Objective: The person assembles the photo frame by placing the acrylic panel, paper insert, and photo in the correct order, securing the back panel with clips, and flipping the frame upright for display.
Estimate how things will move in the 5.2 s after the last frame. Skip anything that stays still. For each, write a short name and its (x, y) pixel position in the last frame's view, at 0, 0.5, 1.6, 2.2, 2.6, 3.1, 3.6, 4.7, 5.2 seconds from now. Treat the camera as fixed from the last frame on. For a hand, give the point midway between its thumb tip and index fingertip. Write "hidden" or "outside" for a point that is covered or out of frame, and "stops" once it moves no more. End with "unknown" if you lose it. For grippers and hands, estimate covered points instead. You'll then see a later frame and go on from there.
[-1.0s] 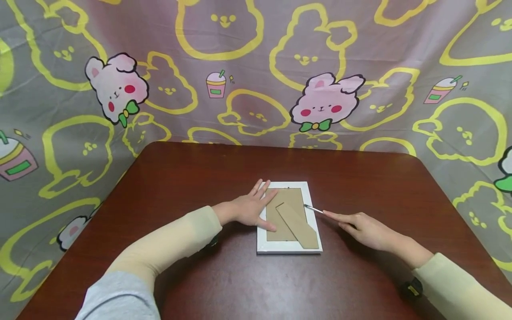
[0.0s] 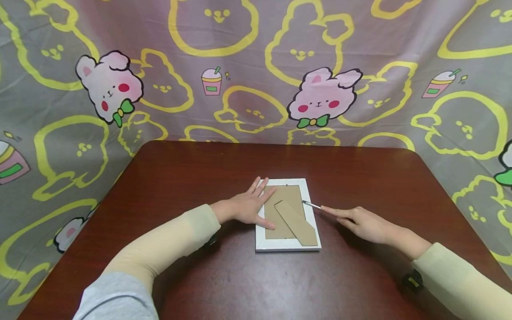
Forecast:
black and yellow screwdriver: (337, 215) (336, 213) (337, 204) (321, 183) (320, 185) (320, 189) stops
right hand: (329, 215) (330, 213) (331, 204) (312, 184) (311, 185) (312, 189) stops

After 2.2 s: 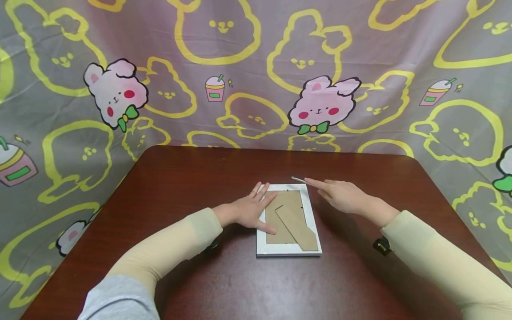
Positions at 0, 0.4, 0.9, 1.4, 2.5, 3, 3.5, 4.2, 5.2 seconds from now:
black and yellow screwdriver: (322, 188) (321, 190) (320, 193) (319, 193) (317, 194) (317, 195) (317, 198) (316, 203) (327, 192)
right hand: (312, 188) (312, 190) (313, 193) (312, 194) (312, 194) (314, 195) (315, 196) (315, 198) (326, 191)

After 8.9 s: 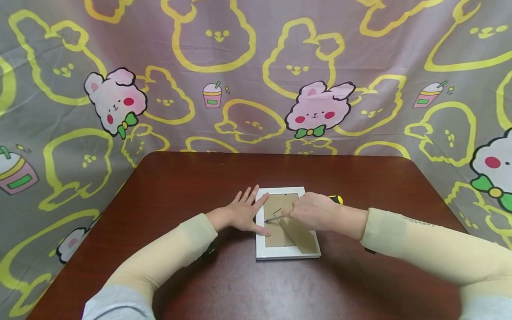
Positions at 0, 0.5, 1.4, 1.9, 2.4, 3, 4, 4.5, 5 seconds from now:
black and yellow screwdriver: (295, 213) (298, 217) (314, 211) (333, 233) (335, 249) (335, 253) (326, 248) stops
right hand: (295, 216) (295, 218) (305, 212) (322, 230) (328, 248) (327, 253) (314, 244) (324, 248) (324, 250)

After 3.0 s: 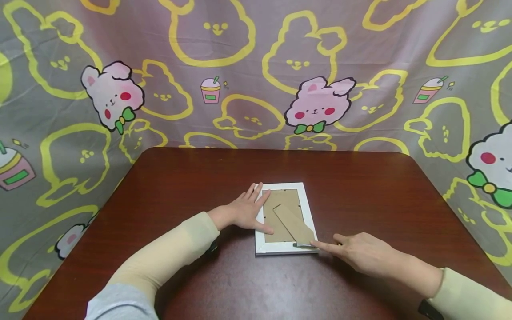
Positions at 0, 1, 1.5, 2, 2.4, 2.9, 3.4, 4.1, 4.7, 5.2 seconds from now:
black and yellow screwdriver: (334, 249) (326, 244) (324, 240) (324, 242) (325, 243) (329, 241) (334, 205) (344, 193) (343, 204) (344, 206)
right hand: (327, 249) (314, 240) (323, 245) (324, 246) (323, 248) (323, 244) (331, 208) (341, 189) (342, 201) (342, 204)

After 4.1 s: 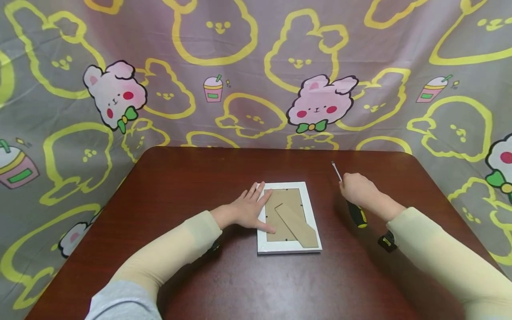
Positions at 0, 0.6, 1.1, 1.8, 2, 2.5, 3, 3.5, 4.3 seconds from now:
black and yellow screwdriver: (346, 191) (346, 202) stops
right hand: (344, 188) (344, 200) (345, 203) (343, 201) (343, 198) (337, 181) (317, 197) (310, 210) (309, 211)

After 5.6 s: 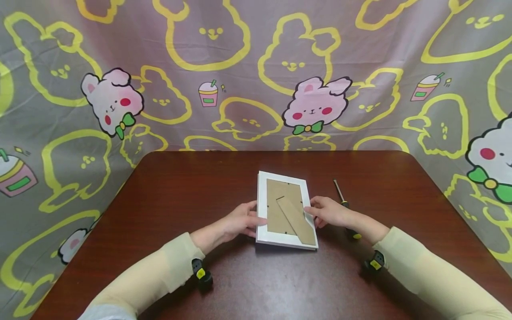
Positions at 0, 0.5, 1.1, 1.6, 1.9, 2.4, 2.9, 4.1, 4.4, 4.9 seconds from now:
white photo frame: (286, 211) (280, 195) (273, 185) (269, 180) (266, 183) (264, 182) (265, 181) (266, 189) stops
left hand: (266, 212) (264, 201) (259, 187) (258, 180) (260, 184) (258, 187) (263, 185) (245, 182) (245, 186) (243, 186)
right hand: (305, 210) (301, 198) (300, 178) (283, 148) (269, 157) (277, 167) (284, 167) (295, 179) (297, 179) (303, 164)

